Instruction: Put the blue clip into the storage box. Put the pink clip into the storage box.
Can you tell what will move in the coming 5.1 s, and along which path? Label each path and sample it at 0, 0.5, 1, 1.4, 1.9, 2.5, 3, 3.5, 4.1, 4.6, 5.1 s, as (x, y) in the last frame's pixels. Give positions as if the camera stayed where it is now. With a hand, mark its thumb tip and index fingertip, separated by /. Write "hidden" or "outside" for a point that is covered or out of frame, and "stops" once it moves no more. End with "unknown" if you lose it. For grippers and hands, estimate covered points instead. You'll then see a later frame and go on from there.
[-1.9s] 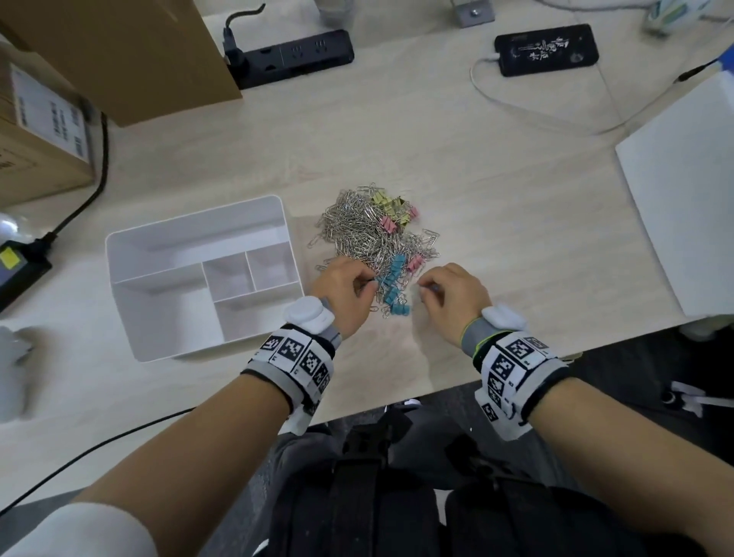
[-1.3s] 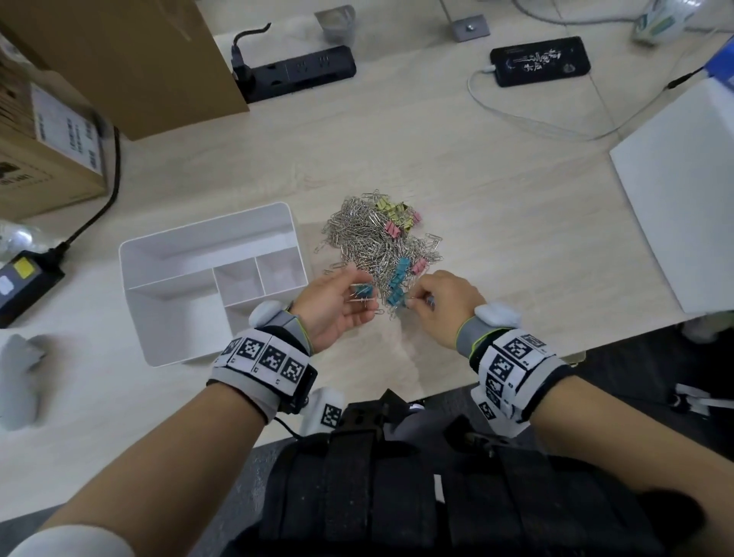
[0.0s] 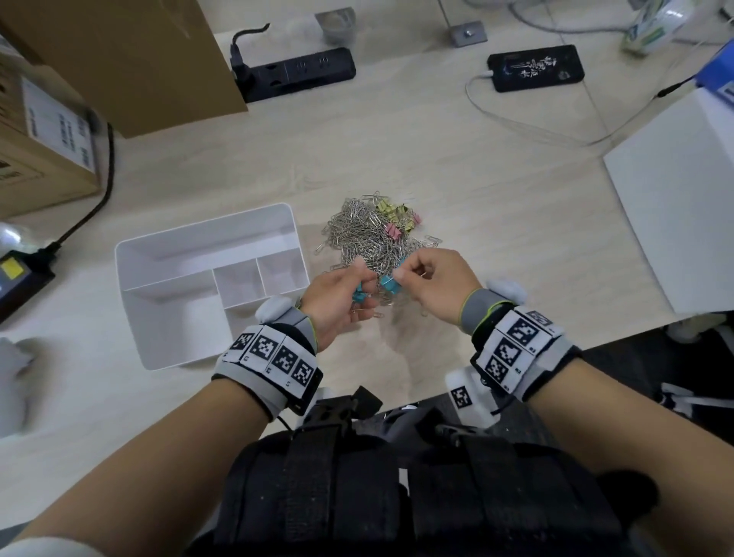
bunch of teal binder clips: (360, 295) (359, 294) (366, 292) (367, 280) (348, 294) (224, 290) (222, 300) (248, 283) stops
left hand: (365, 257)/(379, 276) (362, 250)/(372, 281) (370, 249)/(386, 277) (398, 276)/(394, 279) (360, 279)/(364, 276) (230, 277)/(235, 272) (204, 287)/(224, 285) (222, 286)/(224, 276) (321, 248)/(326, 244) (409, 297)/(407, 285) (415, 300)/(413, 276)
right hand: (395, 271)/(399, 279) (411, 271)/(417, 268) (429, 274)/(419, 271) (410, 263)/(411, 261) (402, 273)/(397, 269) (317, 262)/(308, 244) (243, 285)/(236, 264) (297, 274)/(290, 265) (400, 241)/(394, 237) (426, 314)/(422, 287) (428, 280)/(426, 275)

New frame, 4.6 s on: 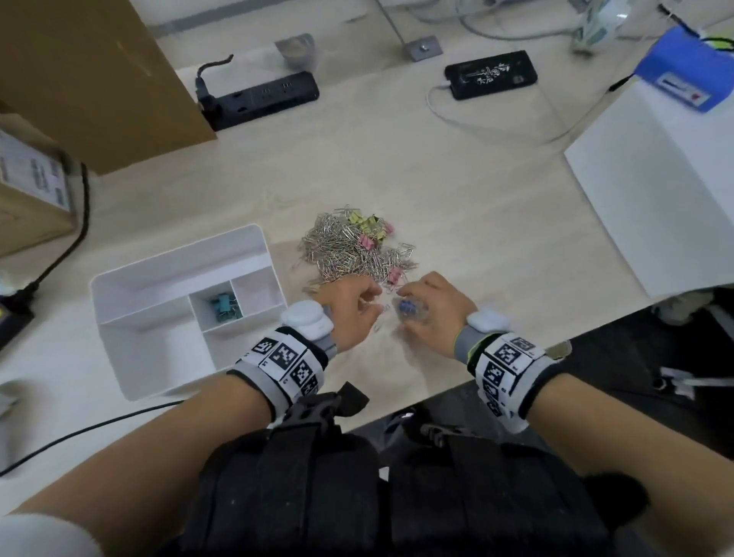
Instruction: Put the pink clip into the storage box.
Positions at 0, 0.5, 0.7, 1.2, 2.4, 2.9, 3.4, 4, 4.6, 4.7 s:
blue binder clip: (407, 307) (408, 314) (409, 307) (303, 296) (222, 349) hidden hidden hidden hidden hidden
pink binder clip: (395, 274) (395, 274) (395, 274) hidden hidden hidden (393, 277) (351, 272) hidden hidden
left hand: (384, 305)/(382, 293) (390, 307)/(387, 283) (369, 310)/(366, 293) (327, 318)/(312, 278) (219, 335)/(225, 337) (336, 297)/(335, 289) (364, 294)/(360, 277) (377, 280)/(365, 255) (330, 270)/(339, 263) (323, 266)/(336, 261)
right hand: (404, 319)/(399, 294) (402, 287)/(399, 281) (408, 317)/(402, 304) (314, 283)/(310, 291) (291, 307)/(292, 311) (389, 253)/(386, 256) (396, 281)/(386, 269) (355, 261)/(358, 270) (359, 236)/(369, 236) (360, 237)/(369, 243)

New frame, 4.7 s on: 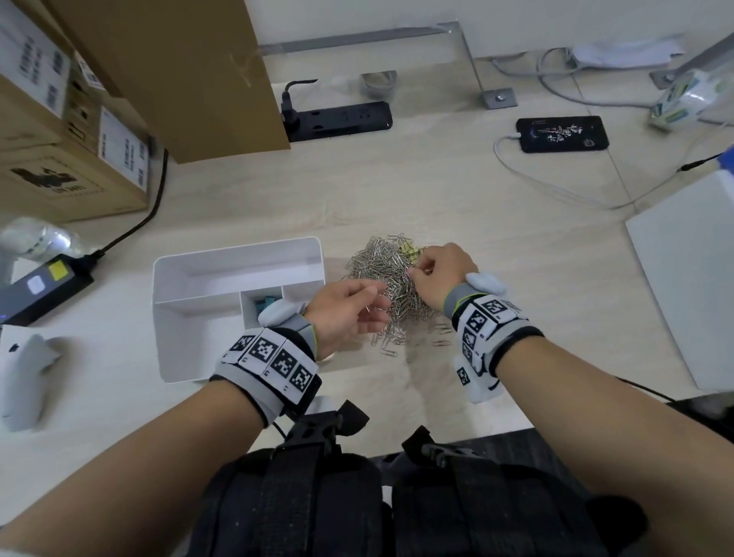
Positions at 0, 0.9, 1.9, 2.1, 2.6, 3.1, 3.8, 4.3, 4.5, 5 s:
pink binder clip: hidden hidden hidden hidden hidden hidden (289, 302) (291, 319) stops
pink binder clip: hidden hidden (315, 295) (316, 293) (315, 301) (323, 295) hidden hidden hidden (252, 310)
small tangle of silver paper clips: hidden hidden hidden hidden hidden (315, 289) (327, 285) (303, 302) (284, 302) (235, 303)
left hand: (372, 291)/(385, 287) (330, 308)/(340, 269) (301, 307)/(302, 312) (298, 304)/(300, 315) (298, 289)/(308, 304) (306, 295)/(313, 301) (291, 310)/(287, 300) (269, 301)/(270, 292) (256, 314)/(253, 303) (190, 321)/(188, 304)
right hand: (410, 268)/(418, 276) (332, 284)/(334, 296) (309, 284)/(302, 293) (314, 282)/(303, 290) (309, 282)/(310, 289) (316, 263)/(308, 274) (325, 268)/(324, 280) (306, 287)/(303, 298) (255, 298)/(253, 306) (243, 316)/(217, 298)

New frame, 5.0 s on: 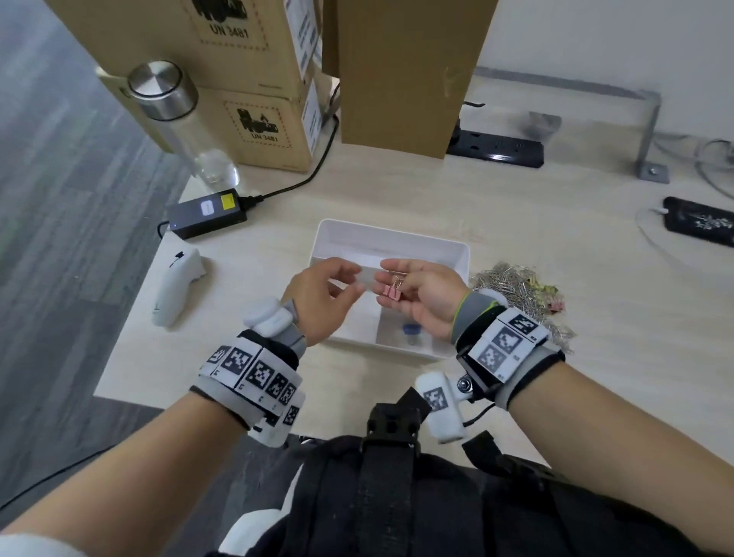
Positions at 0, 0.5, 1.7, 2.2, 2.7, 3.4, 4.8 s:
pink binder clip: (395, 291) (404, 291) (426, 298) (428, 301) (421, 304) hidden hidden
small tangle of silver paper clips: (397, 279) hidden (434, 280) (430, 279) (431, 288) (435, 273) (439, 273)
left hand: (362, 282)/(360, 267) (417, 305)/(416, 272) (419, 281)/(427, 295) (423, 283)/(430, 300) (422, 291)/(421, 308) (420, 272)/(425, 287) (427, 279)/(440, 273)
right hand: (399, 293)/(382, 270) (409, 284)/(409, 280) (436, 278)/(431, 273) (431, 282)/(427, 274) (430, 285)/(432, 289) (442, 278)/(440, 277) (439, 266)/(438, 260)

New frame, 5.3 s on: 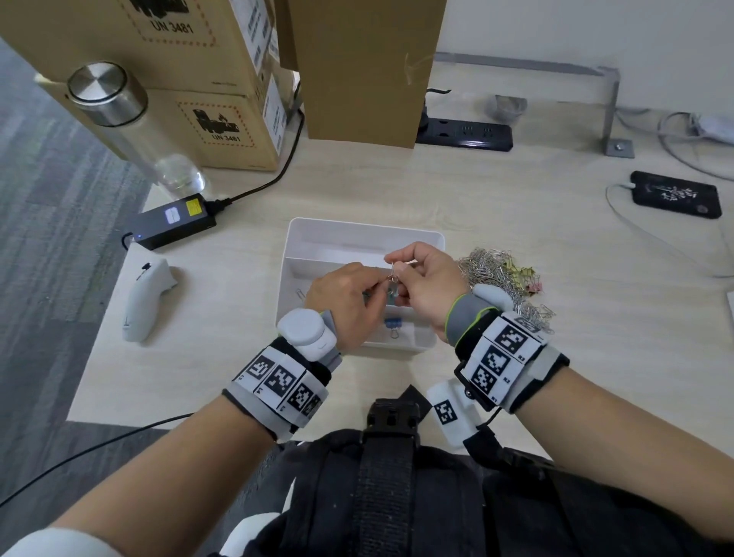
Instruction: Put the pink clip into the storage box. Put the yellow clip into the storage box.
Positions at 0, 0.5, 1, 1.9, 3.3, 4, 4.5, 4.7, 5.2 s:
pink binder clip: (534, 286) (534, 286) (534, 286) hidden (503, 271) (464, 275) (459, 279) (461, 278) (465, 276)
small tangle of silver paper clips: (392, 279) (348, 293) (333, 294) (306, 296) stops
left hand: (382, 281)/(385, 292) (301, 273)/(307, 277) (358, 304)/(355, 298) (445, 297)/(444, 289) (492, 282)/(511, 253) (463, 275)/(472, 268) (453, 277)/(464, 270) (460, 283)/(461, 284) (464, 272)/(467, 285)
right hand: (398, 266)/(385, 262) (353, 283)/(346, 286) (360, 298)/(362, 285) (525, 292)/(527, 288) (502, 263)/(509, 273) (482, 253)/(476, 259) (465, 265)/(472, 267) (473, 258)/(478, 258) (470, 269)/(464, 264)

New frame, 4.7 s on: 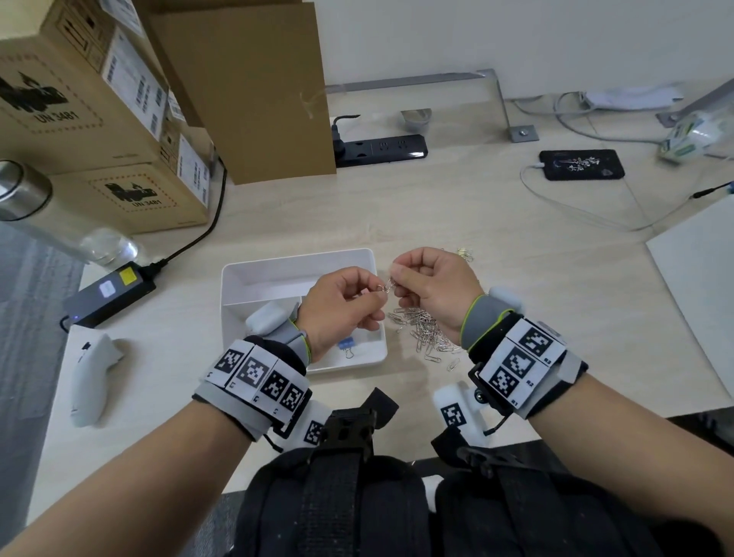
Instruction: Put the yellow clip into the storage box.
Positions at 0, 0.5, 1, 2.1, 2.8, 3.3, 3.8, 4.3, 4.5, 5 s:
left hand: (383, 295)/(383, 295) (384, 284)/(388, 295) (378, 301)/(378, 303) (344, 328)/(345, 323) (356, 309)/(354, 288) (262, 329)/(263, 318) (249, 327)/(250, 314) (368, 305)/(371, 292) (400, 304)/(401, 290) (442, 280)/(439, 274)
right hand: (391, 268)/(394, 268) (390, 279)/(381, 276) (393, 274)/(395, 277) (358, 305)/(355, 309) (385, 315)/(382, 320) (332, 326)/(330, 330) (303, 323)/(297, 323) (455, 288)/(453, 279) (476, 283)/(481, 271) (472, 278)/(477, 282)

